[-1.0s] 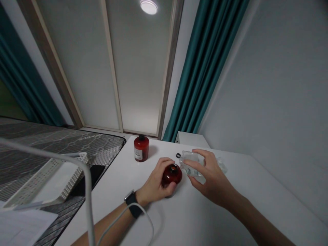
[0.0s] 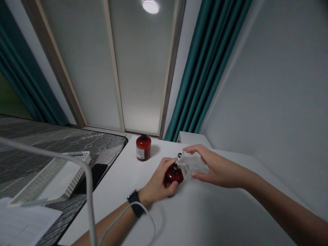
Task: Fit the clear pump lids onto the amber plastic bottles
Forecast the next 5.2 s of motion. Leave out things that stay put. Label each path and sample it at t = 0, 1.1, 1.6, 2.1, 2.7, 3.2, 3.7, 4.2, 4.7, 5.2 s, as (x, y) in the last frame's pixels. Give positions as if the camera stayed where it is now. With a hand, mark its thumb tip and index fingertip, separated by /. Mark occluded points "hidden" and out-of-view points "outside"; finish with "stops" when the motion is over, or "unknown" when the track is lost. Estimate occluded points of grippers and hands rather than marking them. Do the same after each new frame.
right hand: (193, 173)/(184, 153) (191, 172)/(181, 155) (190, 172)/(181, 155) (189, 173)/(180, 155) stops

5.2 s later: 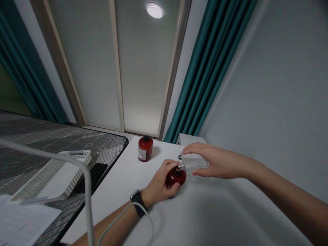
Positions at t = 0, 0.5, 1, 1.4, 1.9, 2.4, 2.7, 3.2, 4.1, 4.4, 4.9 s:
left hand: (177, 184)/(180, 164) (177, 184)/(181, 164) (178, 184)/(180, 164) (178, 184)/(180, 165) (177, 185)/(180, 165) (178, 184)/(180, 165) (178, 184)/(179, 165) (178, 184)/(180, 165) (179, 168)/(179, 166) (173, 164)/(177, 162) (172, 165)/(176, 160)
right hand: (192, 174)/(181, 156) (192, 174)/(181, 157) (192, 174)/(180, 156) (192, 173)/(180, 157) (192, 173)/(180, 158) (192, 172)/(180, 157) (191, 172)/(179, 158) (191, 172)/(178, 157) (189, 171)/(178, 157) (190, 171)/(179, 157) (202, 164)/(195, 146)

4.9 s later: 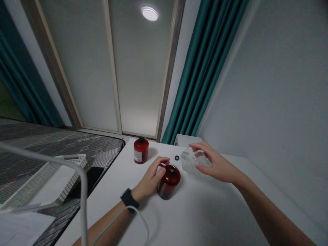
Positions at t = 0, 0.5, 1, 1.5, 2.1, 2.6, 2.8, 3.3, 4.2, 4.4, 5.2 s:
open amber plastic bottle: (169, 182) (169, 182) (170, 179) (173, 174) (173, 171) stops
clear square bottle: (193, 161) (184, 160) (182, 164) (187, 161) (179, 144) (173, 145) (174, 144) (176, 145) stops
left hand: (165, 167)/(170, 162) (168, 169)/(168, 157) (169, 183)/(174, 164) (165, 173)/(177, 161) (173, 144)/(174, 134) (169, 151)/(172, 136) (170, 150)/(173, 135) (171, 154)/(177, 138) stops
right hand: (195, 165)/(188, 147) (182, 163)/(187, 153) (181, 169)/(188, 159) (185, 168)/(193, 158) (180, 154)/(184, 138) (179, 157)/(179, 138) (179, 154)/(181, 136) (180, 155)/(181, 137) (182, 157)/(183, 139) stops

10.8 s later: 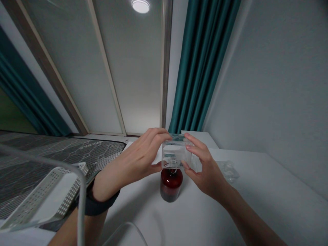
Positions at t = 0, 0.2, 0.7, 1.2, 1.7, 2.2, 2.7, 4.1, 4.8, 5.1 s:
right hand: (186, 161)/(184, 148) (185, 161)/(184, 148) (186, 161)/(184, 149) (185, 160)/(183, 148) (186, 160)/(184, 150) (186, 160)/(184, 150) (186, 160)/(184, 150) (185, 161)/(185, 148) (184, 164)/(182, 141) (182, 164)/(183, 139)

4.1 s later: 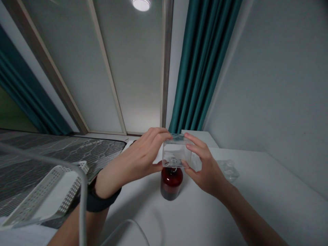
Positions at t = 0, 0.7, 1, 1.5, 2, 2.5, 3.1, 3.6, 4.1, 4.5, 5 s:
open amber plastic bottle: (172, 182) (172, 182) (172, 182) (172, 182) (172, 184) (187, 160) (167, 156) stops
clear square bottle: (176, 151) (176, 151) (173, 149) (157, 154) (142, 167) (154, 177) (156, 178) (156, 180) (164, 186) (176, 188) (173, 186)
left hand: (166, 159)/(175, 142) (164, 162)/(176, 138) (163, 162)/(171, 138) (152, 166)/(152, 143) (136, 170)/(136, 156) (148, 178)/(148, 169) (148, 179)/(149, 172) (149, 179)/(151, 171) (157, 184)/(159, 177) (172, 183)/(170, 183) (169, 196)/(171, 173)
right hand: (186, 160)/(185, 147) (184, 163)/(183, 140) (182, 164)/(183, 139) (181, 177)/(185, 155) (171, 186)/(178, 160) (185, 158)/(193, 139) (164, 154)/(172, 137) (179, 165)/(180, 151) (170, 197)/(168, 170) (183, 195)/(176, 172) (182, 193)/(177, 172)

